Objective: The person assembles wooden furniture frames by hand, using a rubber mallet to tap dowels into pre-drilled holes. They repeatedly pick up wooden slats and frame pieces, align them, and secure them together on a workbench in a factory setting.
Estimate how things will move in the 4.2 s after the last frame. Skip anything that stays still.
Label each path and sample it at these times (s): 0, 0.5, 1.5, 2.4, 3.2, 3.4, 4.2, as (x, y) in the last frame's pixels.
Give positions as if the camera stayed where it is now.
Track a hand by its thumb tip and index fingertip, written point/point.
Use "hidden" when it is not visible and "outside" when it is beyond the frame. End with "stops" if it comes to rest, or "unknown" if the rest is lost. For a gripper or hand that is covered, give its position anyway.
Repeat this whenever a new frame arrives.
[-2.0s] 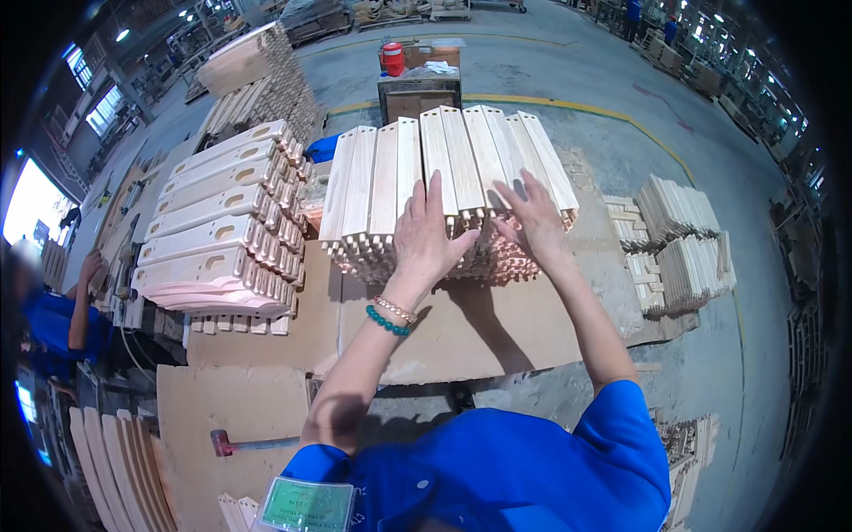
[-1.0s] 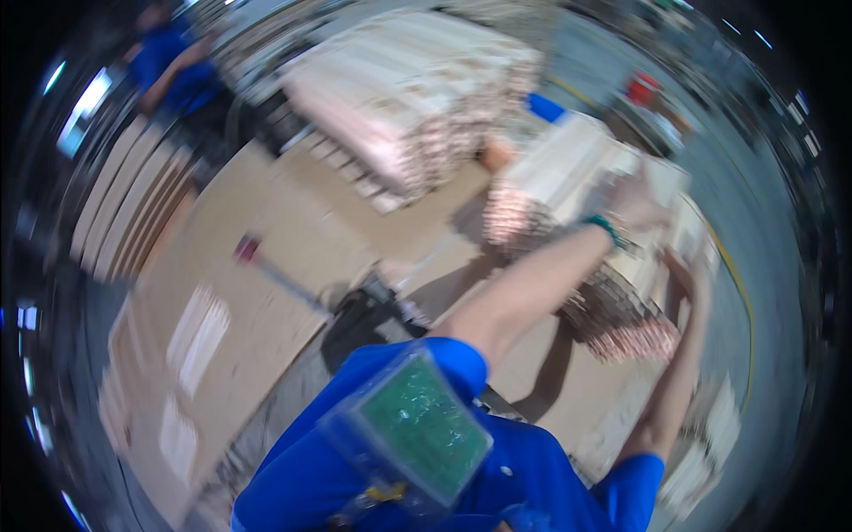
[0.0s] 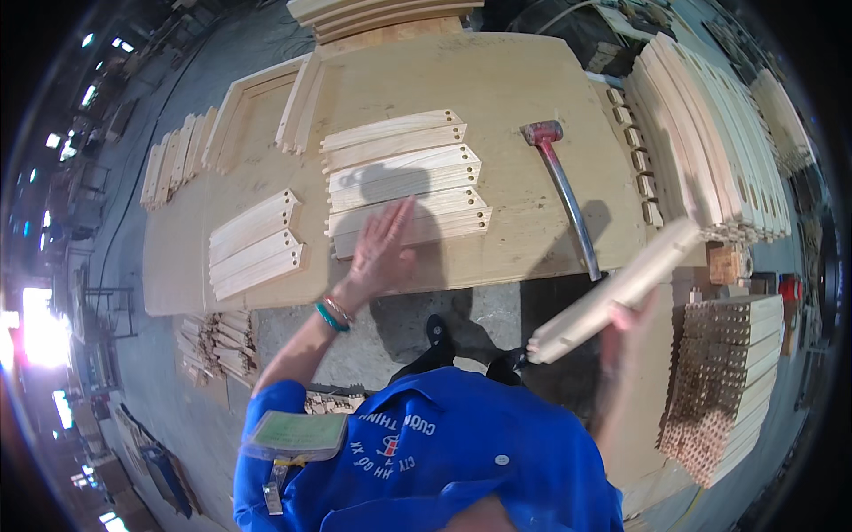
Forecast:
red-headed rubber mallet: (558, 180) (558, 180) (558, 180) (566, 181) (508, 149) (437, 151) (214, 123)
pair of pointed wooden slats: (409, 225) (389, 226) stops
pointed wooden slat with holes: (615, 289) (456, 264) (238, 186) (240, 199) stops
pointed wooden slat with holes: (622, 298) (462, 271) (242, 203) (236, 215) stops
curved wooden crosspiece with dowels: (208, 137) (208, 137) (208, 137) (201, 138) (183, 170) (210, 167) (249, 134)
left hand: (410, 252)/(410, 197) (452, 269)/(470, 246) (234, 187)/(247, 178) (208, 139)/(203, 143) (201, 171)/(195, 155) (227, 169)/(222, 155) (268, 152)/(249, 133)
right hand: (614, 306)/(656, 275) (461, 278)/(504, 258) (238, 212)/(241, 211) (551, 185)/(578, 185) (505, 156)/(509, 155) (434, 173)/(444, 163) (237, 118)/(252, 128)

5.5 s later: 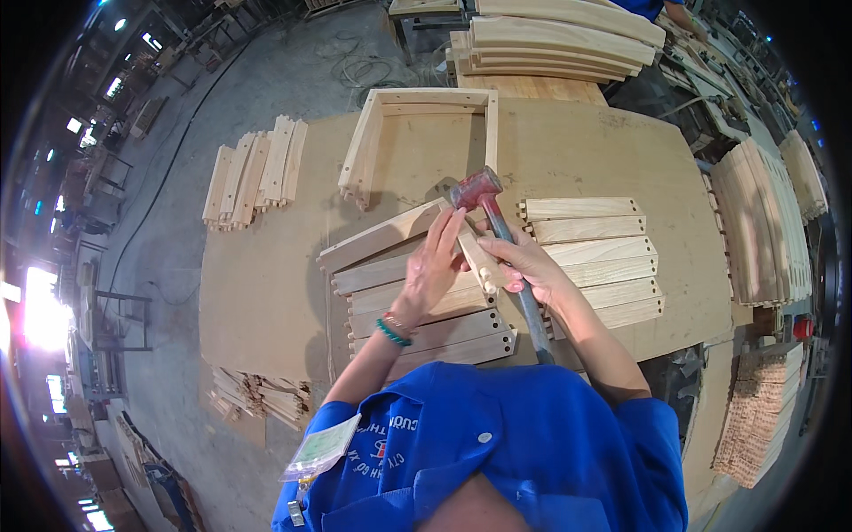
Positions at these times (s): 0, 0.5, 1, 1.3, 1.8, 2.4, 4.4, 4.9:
red-headed rubber mallet: (503, 239) (530, 242) (624, 262) (623, 270) (623, 274) (712, 201) (549, 187) (612, 240)
pointed wooden slat with holes: (382, 235) (337, 232) (300, 217) (299, 228) (293, 223) (348, 200) (351, 139) (351, 139)
curved wooden crosspiece with dowels: (470, 249) (457, 233) (413, 219) (419, 236) (417, 241) (480, 226) (425, 81) (425, 81)
left hand: (459, 250)/(458, 208) (371, 223)/(371, 200) (306, 255)/(301, 231) (306, 260)/(300, 235) (304, 259)/(298, 237) (353, 219)/(363, 190) (285, 150)/(268, 145) (279, 167)/(263, 173)
right hand: (488, 245)/(481, 232) (522, 258)/(508, 232) (621, 265)/(610, 246) (626, 271)/(610, 254) (628, 275)/(608, 256) (661, 169)/(622, 187) (532, 176)/(537, 174) (598, 234)/(604, 237)

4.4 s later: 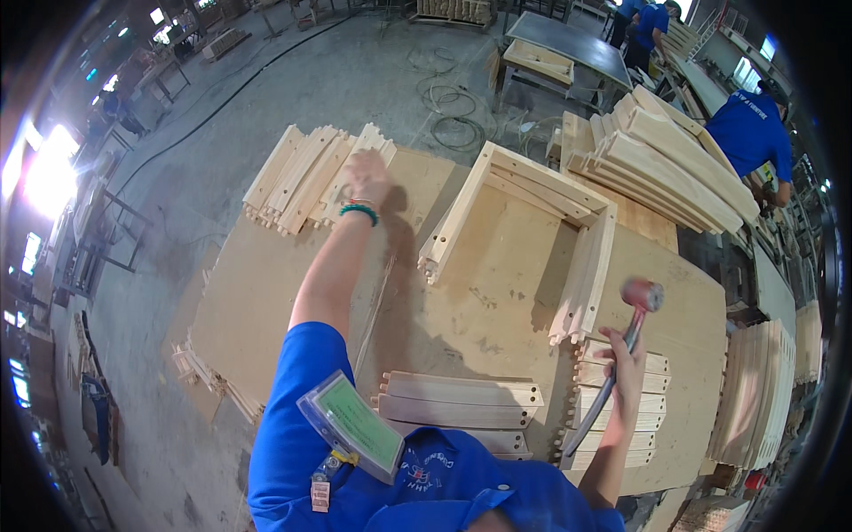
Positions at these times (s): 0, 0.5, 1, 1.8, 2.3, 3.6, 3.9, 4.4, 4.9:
red-headed rubber mallet: (624, 348) (651, 419) (624, 467) (617, 506) (618, 499) (606, 488) (607, 480) (623, 437) (619, 445)
curved wooden crosspiece with dowels: (362, 166) (373, 168) (446, 270) (495, 365) (486, 367) (472, 346) (524, 372) (612, 435) (541, 395)
left hand: (389, 170)/(373, 155) (379, 188)/(357, 183) (470, 316)/(472, 279) (509, 381)/(513, 349) (499, 384)/(504, 357) (471, 319)/(470, 312) (512, 344)/(537, 348) (563, 436)/(566, 402) (547, 420)/(557, 381)
right hand: (616, 333)/(620, 331) (643, 410)/(646, 412) (616, 467)/(615, 467) (609, 507)/(608, 506) (609, 501)/(608, 500) (598, 494)/(597, 485) (586, 489)/(614, 456) (590, 455)/(611, 417) (599, 451)/(615, 414)

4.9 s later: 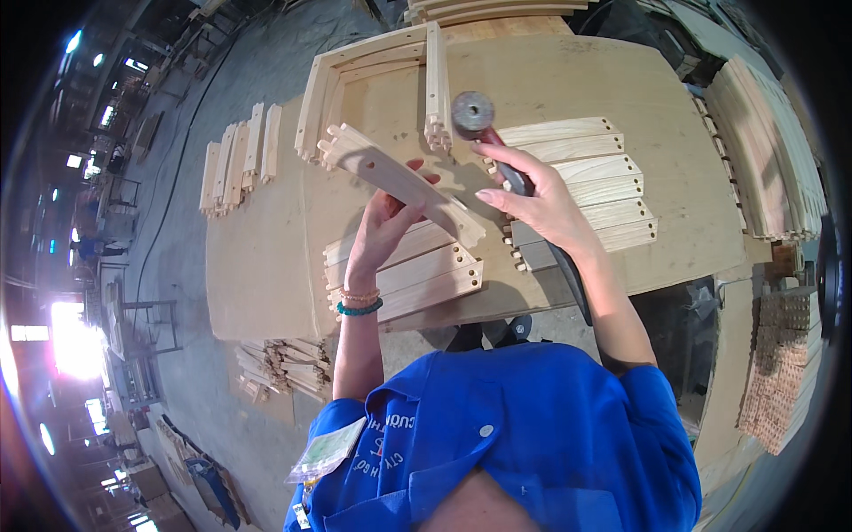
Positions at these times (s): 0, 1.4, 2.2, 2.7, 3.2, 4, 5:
red-headed rubber mallet: (513, 180) (607, 225) (504, 204) (459, 178) (543, 194) (567, 207) (551, 212)
curved wooden crosspiece with dowels: (403, 184) (407, 167) (420, 189) (435, 186) (374, 188) (405, 151) (363, 162)
left hand: (423, 202)/(419, 167) (436, 186)/(411, 158) (383, 189)/(405, 194) (450, 214)/(411, 178) (386, 191)/(374, 168) (423, 169)/(407, 145) (361, 179)/(382, 162)
right hand: (484, 194)/(478, 152) (601, 228)/(600, 193) (471, 221)/(472, 157) (415, 208)/(415, 170) (524, 192)/(521, 157) (555, 211)/(562, 172) (540, 222)/(528, 188)

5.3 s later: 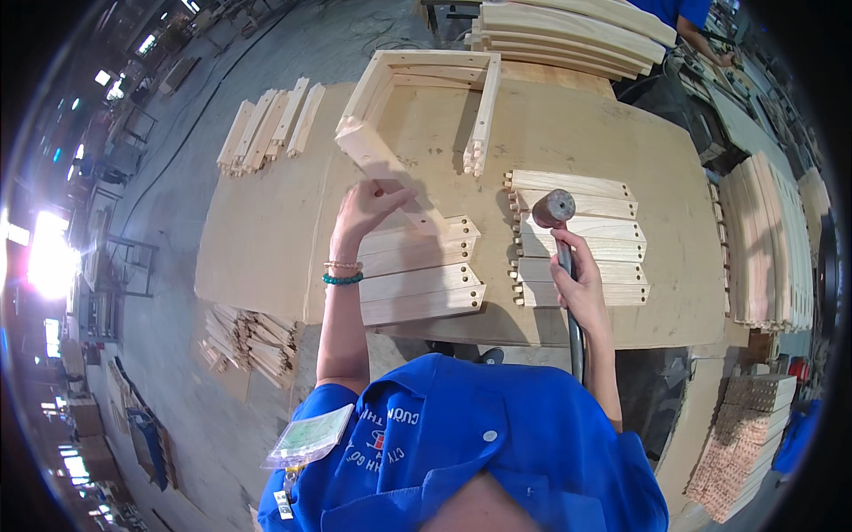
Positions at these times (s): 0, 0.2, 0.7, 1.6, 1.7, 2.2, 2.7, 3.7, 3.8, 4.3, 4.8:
red-headed rubber mallet: (566, 259) (567, 264) (573, 274) (572, 278) (574, 276) (579, 282) (578, 285) (680, 122) (648, 132) (569, 251) (598, 302)
curved wooden crosspiece with dowels: (390, 176) (405, 175) (420, 188) (398, 185) (395, 188) (391, 208) (419, 189) (471, 179) (468, 177) (466, 181) (398, 188)
pointed wooden slat with holes: (399, 235) (399, 235) (399, 235) (399, 235) (399, 235) (399, 235) (399, 235) (399, 235) (399, 235) (407, 238) (313, 208)
left hand: (407, 194)/(401, 178) (422, 192)/(420, 170) (429, 209)/(432, 178) (411, 193)/(393, 165) (406, 196)/(390, 170) (397, 215)/(390, 195) (435, 201)/(427, 184) (482, 205)/(461, 173) (479, 204)/(459, 172) (417, 244)/(416, 219) (337, 214)/(324, 197)
right hand: (555, 267)/(554, 237) (557, 270)/(558, 241) (562, 280)/(562, 249) (562, 286)/(561, 253) (563, 283)/(563, 252) (569, 288)/(570, 255) (568, 287)/(569, 259) (598, 40)/(592, 55) (566, 77)/(568, 74) (558, 232)/(556, 242) (585, 298)/(587, 297)

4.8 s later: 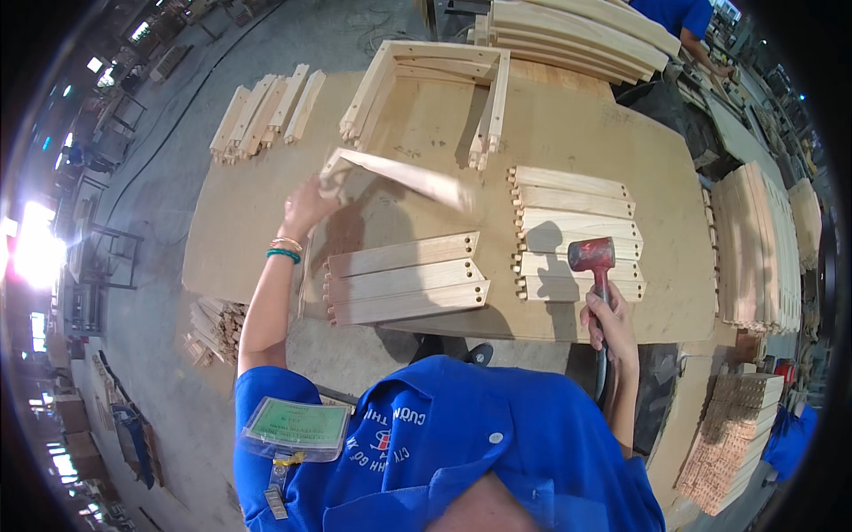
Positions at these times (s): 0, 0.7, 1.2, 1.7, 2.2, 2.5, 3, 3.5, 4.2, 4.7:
red-headed rubber mallet: (602, 299) (597, 309) (789, 188) (785, 180) (593, 183) (565, 153) (562, 151) (546, 125) (578, 165) (554, 288)
curved wooden crosspiece with dowels: (406, 178) (411, 205) (488, 207) (489, 206) (386, 16) (463, 36) (470, 60) (456, 30) (446, 36) (446, 36)
pointed wooden slat with holes: (319, 193) (312, 188) (389, 160) (383, 167) (252, 105) (365, 94) (398, 101) (371, 71) (363, 78) (363, 78)
pointed wooden slat with holes: (402, 254) (402, 254) (402, 254) (402, 254) (471, 144) (536, 128) (538, 124) (522, 96) (496, 90) (496, 90)
curved wooden crosspiece with dowels: (305, 106) (305, 106) (305, 106) (305, 106) (305, 106) (305, 106) (305, 106) (305, 106) (309, 103) (290, 149)
left hand: (343, 200)/(330, 183) (315, 200)/(325, 158) (412, 166)/(444, 135) (410, 164)/(427, 143) (290, 50)/(275, 41) (393, 52)/(386, 54) (415, 117)/(408, 96) (376, 90)/(379, 92) (324, 112)/(303, 111) (314, 182)/(316, 179)

